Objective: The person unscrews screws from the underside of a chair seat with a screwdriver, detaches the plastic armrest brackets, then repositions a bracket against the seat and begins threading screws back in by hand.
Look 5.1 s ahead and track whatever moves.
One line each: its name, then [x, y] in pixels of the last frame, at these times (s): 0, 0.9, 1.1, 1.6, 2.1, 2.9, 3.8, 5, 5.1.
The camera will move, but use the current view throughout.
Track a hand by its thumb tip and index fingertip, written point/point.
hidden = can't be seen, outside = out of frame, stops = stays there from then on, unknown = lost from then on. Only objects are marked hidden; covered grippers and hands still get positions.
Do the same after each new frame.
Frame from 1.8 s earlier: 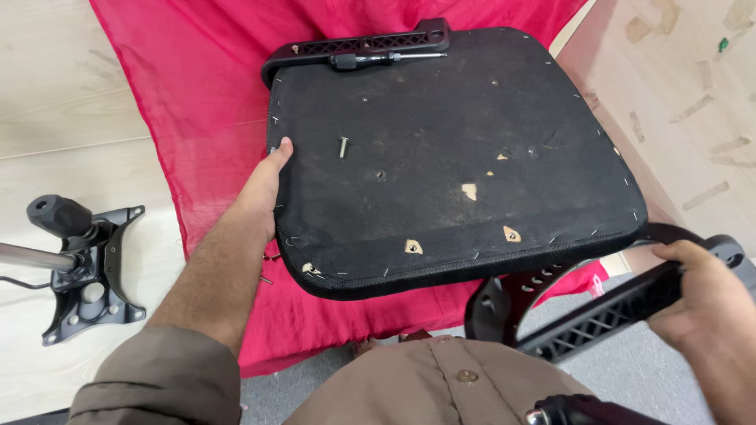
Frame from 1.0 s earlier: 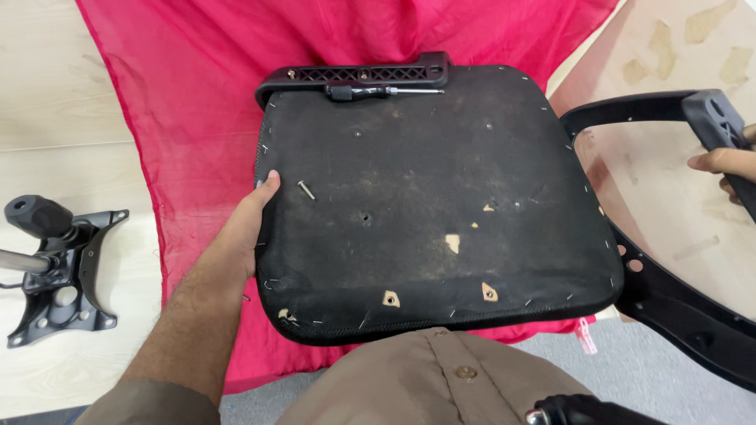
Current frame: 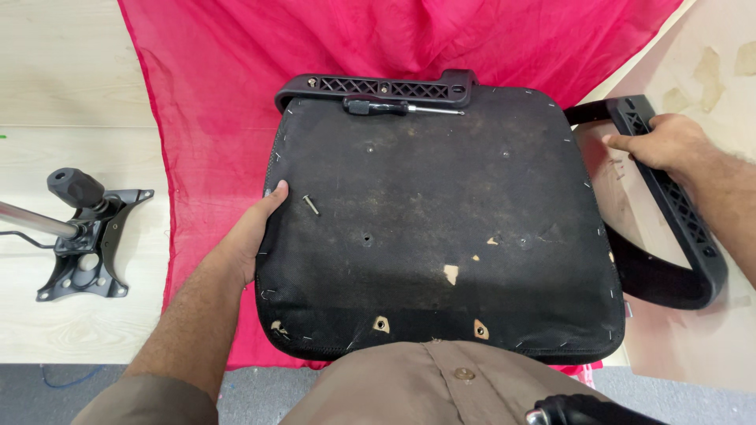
black plastic loop armrest: [647, 207] [657, 215] [669, 169] [536, 176] [512, 204] [520, 200] [679, 189] [654, 192] [658, 192]
right hand: [608, 143]/[640, 148] [643, 107]/[672, 137] [661, 93]/[668, 95] [551, 255]/[559, 200] [512, 325]/[502, 271] [455, 68]/[454, 109] [696, 194]/[708, 196] [672, 198]/[711, 163] [676, 193]/[716, 163]

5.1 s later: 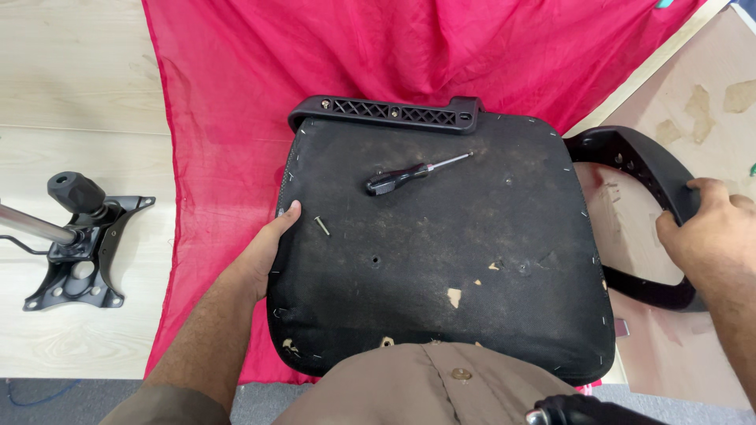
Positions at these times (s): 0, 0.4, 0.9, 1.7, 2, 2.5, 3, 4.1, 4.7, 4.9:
black-handled screwdriver: [412, 174] [412, 174] [412, 174] [412, 174] [397, 178] [408, 185] [427, 216] [426, 215] [431, 213] [452, 206]
silver bolt: [321, 226] [321, 226] [321, 226] [321, 226] [321, 226] [321, 226] [321, 226] [231, 270] [240, 266] [240, 266]
left hand: [298, 202]/[312, 225] [297, 202]/[309, 224] [295, 203]/[312, 223] [291, 206]/[305, 228] [290, 207]/[301, 232] [288, 212]/[289, 237] [289, 214]/[290, 240] [230, 272]/[224, 270] [234, 245]/[232, 253] [256, 218]/[274, 233]
right hand: [663, 217]/[699, 192] [658, 237]/[687, 207] [454, 229]/[463, 217] [349, 219]/[345, 199] [374, 204]/[383, 168] [487, 199]/[512, 171] [437, 221]/[424, 194] [435, 222]/[427, 202] [436, 225]/[436, 201] [454, 220]/[465, 203]

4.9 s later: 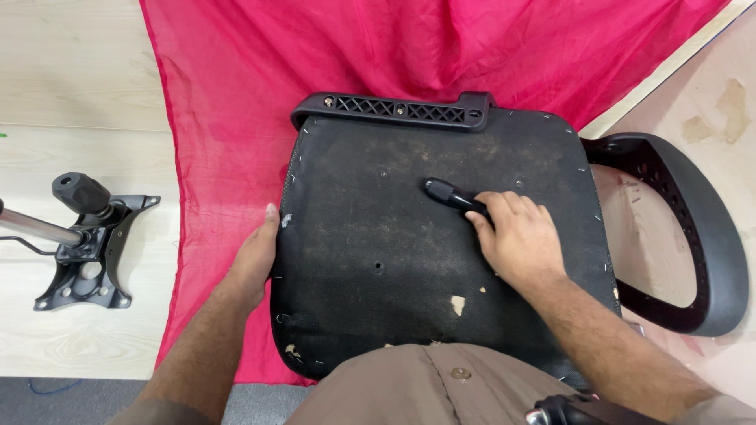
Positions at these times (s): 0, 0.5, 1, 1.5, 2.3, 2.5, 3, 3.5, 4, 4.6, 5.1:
black chair seat with attached armrest: [442, 244] [446, 240] [451, 245] [445, 247] [452, 244] [456, 244] [454, 238] [459, 234] [466, 227] [440, 211] [459, 220]
black-handled screwdriver: [469, 203] [626, 223] [638, 245] [620, 350] [604, 408] [605, 411] [581, 414] [582, 404] [595, 406] [634, 251] [568, 195]
left hand: [271, 212]/[288, 227] [295, 203]/[300, 224] [307, 200]/[310, 221] [299, 179]/[316, 206] [353, 111]/[305, 123] [377, 102]/[328, 79] [445, 120]/[421, 92] [449, 131]/[424, 109] [446, 129]/[420, 102] [355, 130]/[333, 126] [278, 219]/[281, 233]
right hand: [472, 218]/[483, 201] [602, 219]/[616, 228] [616, 239]/[617, 258] [610, 332]/[595, 360] [597, 363]/[583, 368] [599, 367]/[585, 372] [574, 390]/[560, 401] [602, 356]/[572, 367] [628, 347]/[594, 360] [638, 183]/[610, 182] [552, 163]/[539, 169]

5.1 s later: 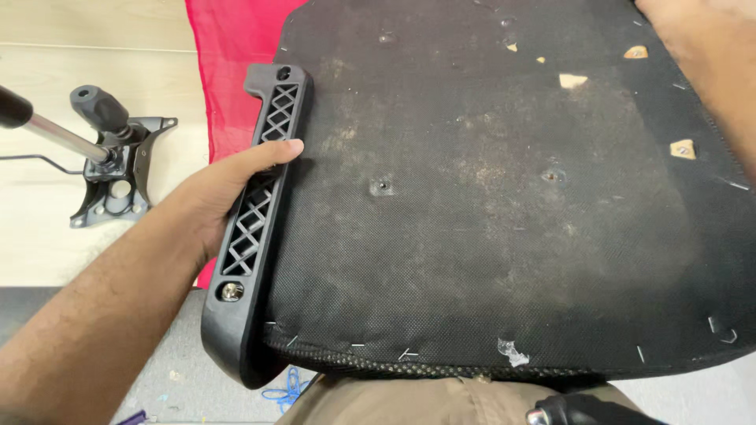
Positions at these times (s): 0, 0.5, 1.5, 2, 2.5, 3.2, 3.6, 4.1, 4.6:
black chair seat with attached armrest: [496, 153] [396, 141] [343, 116] [328, 97] [323, 89] [299, 113] [305, 126] [308, 147] [312, 162]
black-handled screwdriver: [637, 127] [565, 66] hidden hidden hidden outside [489, 93] [506, 192] [501, 202]
left hand: [290, 148]/[296, 166] [244, 187]/[265, 183] [296, 239]/[288, 220] [373, 237]/[344, 219] [388, 229]/[378, 221] [351, 219]/[374, 219] [344, 218]/[365, 213] [355, 217]/[366, 222] [349, 217]/[369, 226]
right hand: [621, 83]/[602, 93] [548, 91]/[540, 94] unknown

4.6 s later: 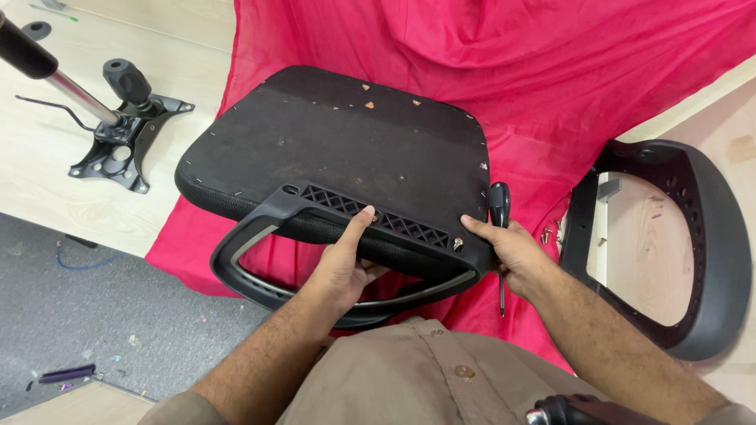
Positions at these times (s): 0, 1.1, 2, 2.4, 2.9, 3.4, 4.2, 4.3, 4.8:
black-handled screwdriver: [500, 234] [454, 150] [426, 161] [411, 156] [406, 156] [401, 157] [403, 162] [406, 158] [410, 167]
left hand: [367, 212]/[380, 227] [351, 223]/[338, 239] [341, 206]/[334, 219] [392, 107]/[405, 89] [427, 95]/[442, 85] [433, 111]/[413, 96] [442, 128]/[438, 114] [438, 113]/[458, 119] [439, 140]/[448, 114]
right hand: [466, 220]/[477, 233] [438, 148]/[453, 122] [413, 160]/[423, 132] [400, 166]/[399, 140] [397, 153]/[413, 135] [398, 154]/[395, 134] [403, 167]/[401, 144] [400, 165]/[402, 144] [395, 173]/[408, 152]

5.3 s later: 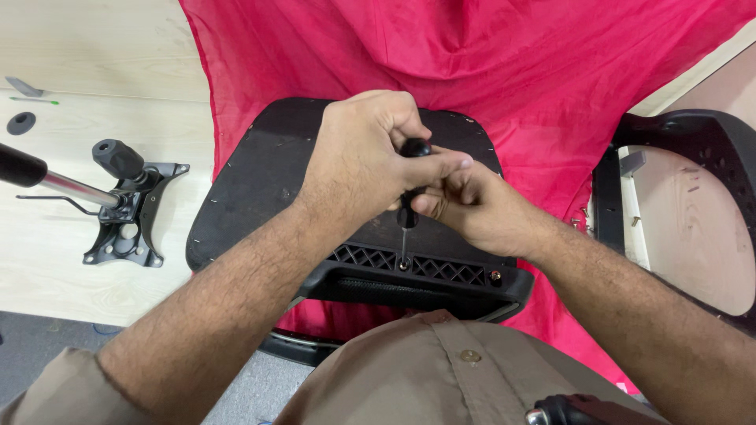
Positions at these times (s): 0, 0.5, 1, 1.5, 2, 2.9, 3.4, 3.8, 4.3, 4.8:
black-handled screwdriver: [410, 198] [423, 191] [425, 190] [418, 195] [424, 189] stops
left hand: [456, 161]/[412, 147] [440, 133]/[464, 124] [444, 155]/[443, 132] [455, 157]/[414, 140] [438, 138]/[460, 133] [466, 146]/[454, 126] [443, 142]/[474, 134] [460, 150]/[462, 140] [432, 147]/[453, 147] [437, 140]/[459, 134]
right hand: [415, 204]/[420, 202] [406, 188]/[418, 168] [426, 185]/[417, 168] [409, 192]/[408, 170] [415, 192]/[426, 158] [433, 183]/[421, 161] [421, 194]/[429, 151] [422, 191]/[405, 181] [419, 195]/[420, 158] [418, 197]/[422, 160]

